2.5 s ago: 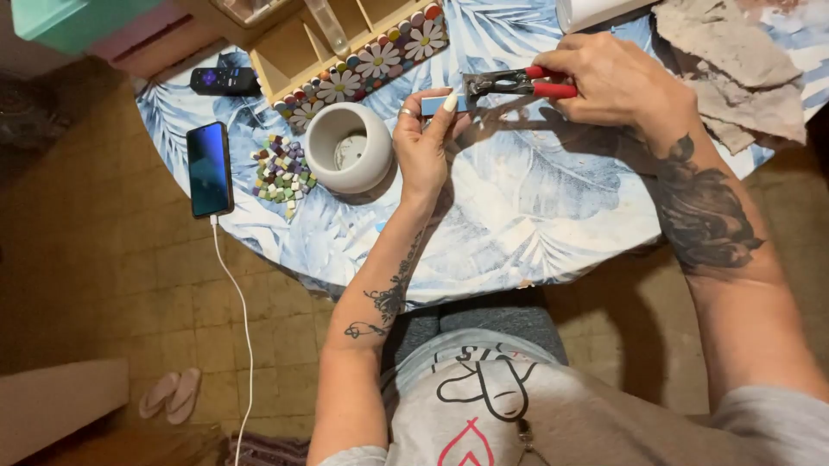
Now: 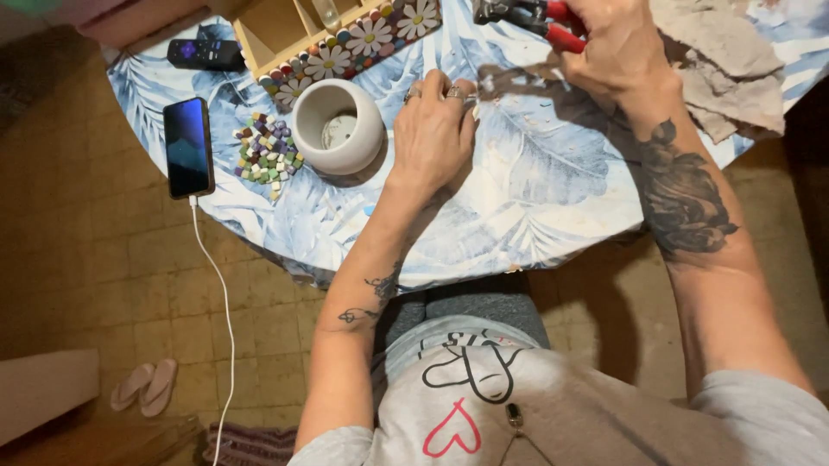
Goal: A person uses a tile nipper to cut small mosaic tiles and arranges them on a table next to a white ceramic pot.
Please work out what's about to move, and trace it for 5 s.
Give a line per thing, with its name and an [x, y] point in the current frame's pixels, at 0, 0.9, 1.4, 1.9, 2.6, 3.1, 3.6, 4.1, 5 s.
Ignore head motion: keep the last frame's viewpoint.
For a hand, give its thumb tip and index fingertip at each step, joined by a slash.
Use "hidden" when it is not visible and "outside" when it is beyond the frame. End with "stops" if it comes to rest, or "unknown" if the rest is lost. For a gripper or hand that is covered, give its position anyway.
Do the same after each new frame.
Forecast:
red-handled tile nipper: [528, 17] [526, 18] [510, 51] [504, 59] [504, 64] [497, 68] [502, 70] stops
small rounded blue tile piece: hidden [447, 64] [438, 61] [438, 60] [431, 66] [435, 73] [437, 77] [436, 79] [440, 84]
left hand: [468, 111]/[466, 92] [440, 75]/[451, 54] [430, 64]/[431, 55] [431, 64]/[435, 53] [420, 65]/[427, 65] [426, 71]/[425, 101] [427, 74]/[425, 106] [424, 75]/[429, 102] [430, 79]/[426, 99]
right hand: [566, 44]/[557, 4] [553, 37]/[559, 33] [548, 65]/[536, 36] [539, 74]/[523, 44] [542, 78]/[523, 54] [526, 82]/[516, 59] [544, 89]/[524, 60] [537, 90]/[516, 55] [543, 90]/[518, 54]

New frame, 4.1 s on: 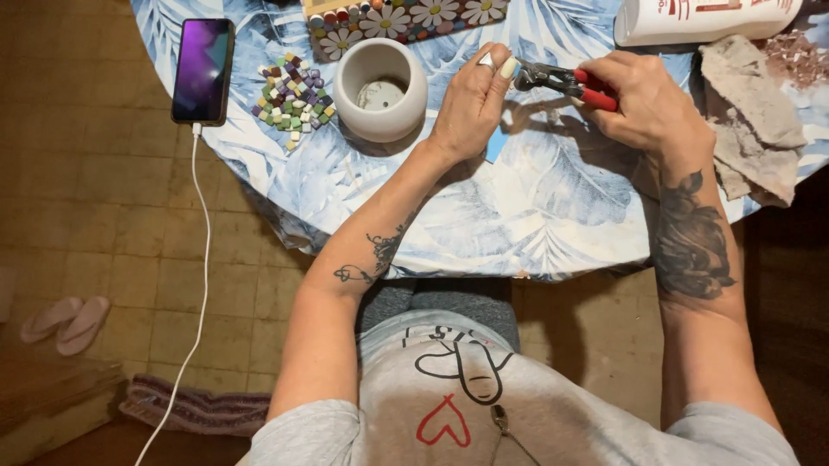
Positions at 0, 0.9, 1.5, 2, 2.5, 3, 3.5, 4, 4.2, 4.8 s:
red-handled tile nipper: [565, 80] [566, 85] [564, 90] [567, 86] [568, 87] [567, 92] [568, 95] [569, 98] [568, 101] [572, 91]
small rounded blue tile piece: [517, 70] [523, 75] [529, 82] [525, 76] [524, 81] [527, 87] [522, 90] [525, 94] [526, 98] [529, 82]
left hand: [509, 62]/[499, 91] [517, 67]/[501, 87] [522, 74]/[506, 91] [520, 71]/[497, 100] [519, 73]/[505, 93] [523, 79]/[507, 96] [518, 86]/[492, 102] [520, 89]/[496, 105] [520, 91]/[503, 105] [522, 78]/[508, 100]

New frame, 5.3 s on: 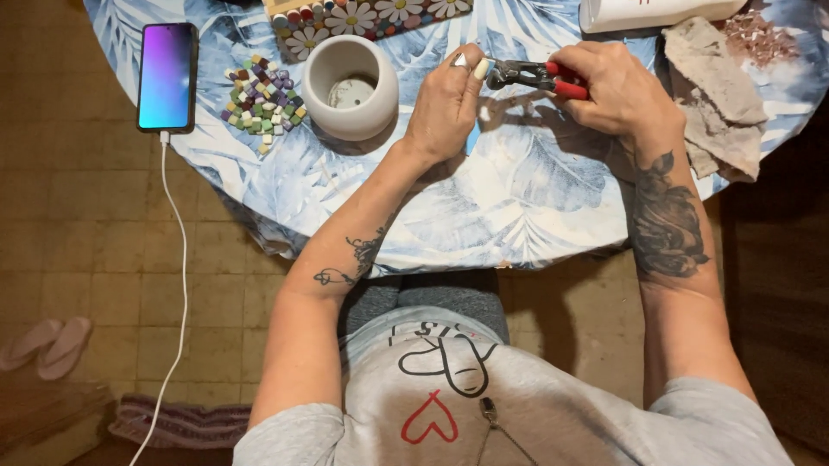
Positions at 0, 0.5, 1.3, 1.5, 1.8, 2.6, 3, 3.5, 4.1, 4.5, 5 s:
small rounded blue tile piece: [490, 69] [489, 71] [492, 72] [493, 72] [491, 73] [492, 66] [487, 64] [485, 65] [475, 66] stops
left hand: [482, 63]/[472, 86] [480, 66]/[475, 85] [482, 67]/[472, 86] [484, 67]/[472, 88] [480, 70]/[470, 90] [486, 61]/[474, 82] [477, 56]/[475, 73] [478, 58]/[480, 71] [465, 61]/[472, 70] [463, 63]/[468, 75] [465, 70]/[465, 78]
right hand: [573, 98]/[554, 67] [573, 98]/[553, 62] [573, 100]/[555, 63] [575, 99]/[557, 64] [582, 90]/[573, 77] [578, 95]/[559, 61] [565, 97]/[548, 58] [561, 101]/[545, 60] [559, 96]/[541, 62] [553, 95]/[544, 70] [563, 91]/[545, 62]

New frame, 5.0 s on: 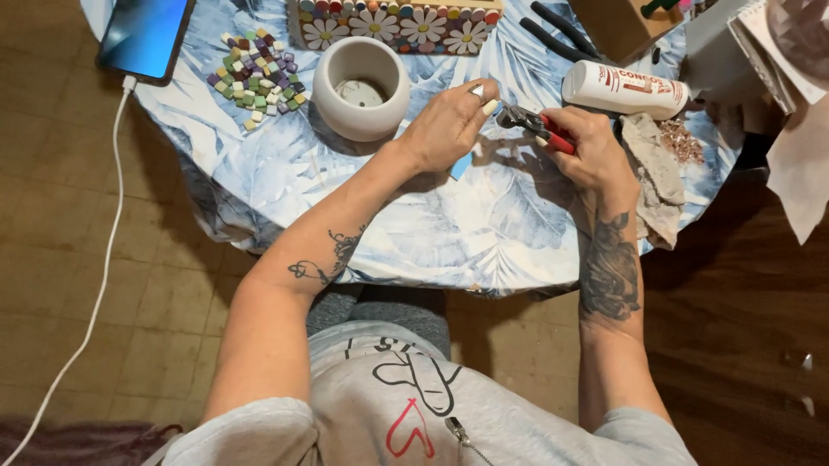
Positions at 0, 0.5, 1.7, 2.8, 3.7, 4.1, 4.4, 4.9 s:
red-handled tile nipper: [536, 126] [533, 131] [532, 135] [532, 141] [563, 102] stops
small rounded blue tile piece: [499, 109] [496, 118] [496, 125] [496, 133] [511, 127] [508, 116] stops
left hand: [491, 105]/[485, 111] [483, 119]/[485, 118] [485, 126]/[479, 126] [483, 134]/[476, 135] [511, 125]/[510, 139] [503, 112]/[510, 114] [494, 112]/[508, 112] [494, 117]/[508, 111]
right hand: [553, 145]/[542, 118] [544, 147]/[541, 122] [548, 155]/[541, 125] [557, 160]/[542, 129] [555, 131]/[567, 116] [575, 126]/[575, 116] [577, 127]/[576, 108] [573, 128]/[577, 110]

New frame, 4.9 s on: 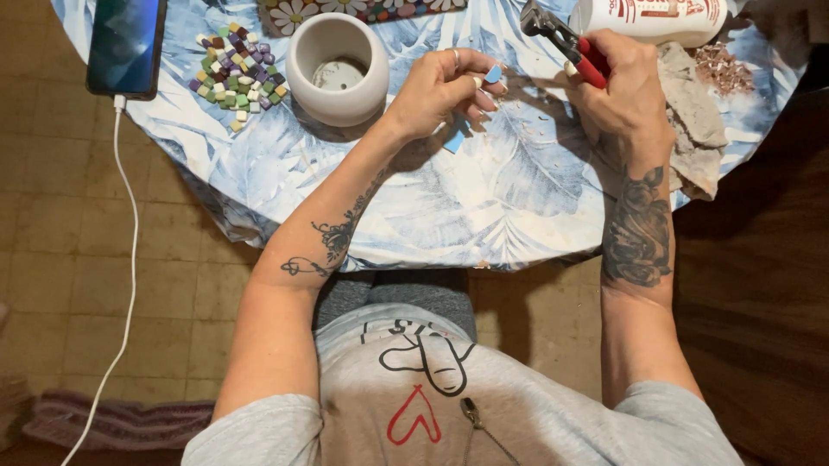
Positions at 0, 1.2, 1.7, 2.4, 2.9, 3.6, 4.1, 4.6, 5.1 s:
red-handled tile nipper: [566, 41] [562, 44] [560, 44] [552, 51] [553, 51] [552, 63] stops
small rounded blue tile piece: [494, 74] [485, 69] [482, 70] [505, 97] [378, 185] [338, 194] [333, 177] stops
left hand: [479, 81]/[496, 71] [478, 71]/[485, 62] [484, 79]/[478, 62] [500, 106]/[517, 91] [392, 188]/[363, 179] [327, 207]/[318, 183] [320, 190]/[317, 175] [322, 189]/[321, 173] [326, 189]/[325, 174]
right hand: [578, 76]/[581, 54] [572, 79]/[578, 56] [577, 77]/[579, 57] [577, 88]/[574, 54] [574, 83]/[576, 60] [564, 88]/[567, 65] [560, 88]/[569, 70] stops

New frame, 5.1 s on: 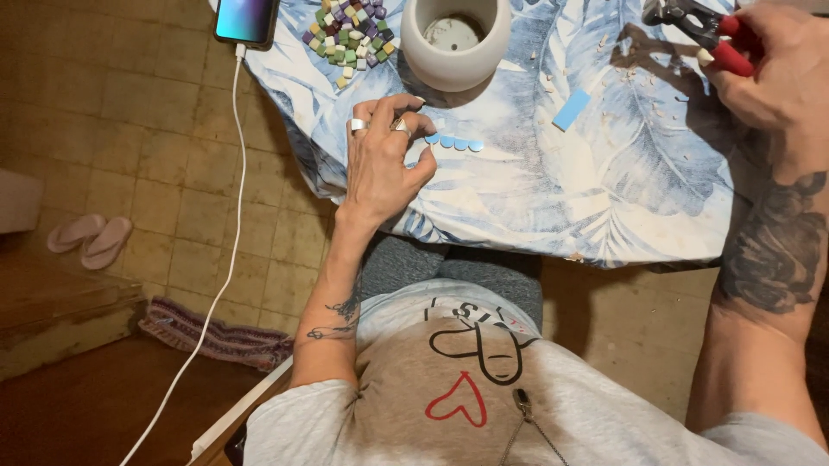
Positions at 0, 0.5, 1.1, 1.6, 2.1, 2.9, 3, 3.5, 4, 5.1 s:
red-handled tile nipper: [702, 28] [716, 22] outside outside outside [699, 24] [698, 25] [690, 32] [693, 35] [694, 28]
blue tile strip: [571, 109] [571, 109] [574, 108] [576, 107] [655, 39] [628, 11] [630, 13] [626, 17] stops
left hand: [424, 152]/[426, 136] [354, 152]/[316, 130] [555, 111]/[577, 81] [562, 118]/[575, 81] [662, 51]/[662, 41] [627, 5]/[616, 7] [629, 7]/[617, 9] [628, 15]/[614, 14] [629, 14]/[614, 15] [631, 16]/[630, 14]
right hand: [706, 58]/[730, 28] [715, 62]/[730, 20] [735, 32]/[734, 19] [739, 11]/[721, 22] [725, 28]/[709, 41] [731, 72]/[734, 11] [733, 68]/[734, 13] [723, 76]/[722, 29] [731, 75]/[728, 53] [718, 69]/[725, 23]

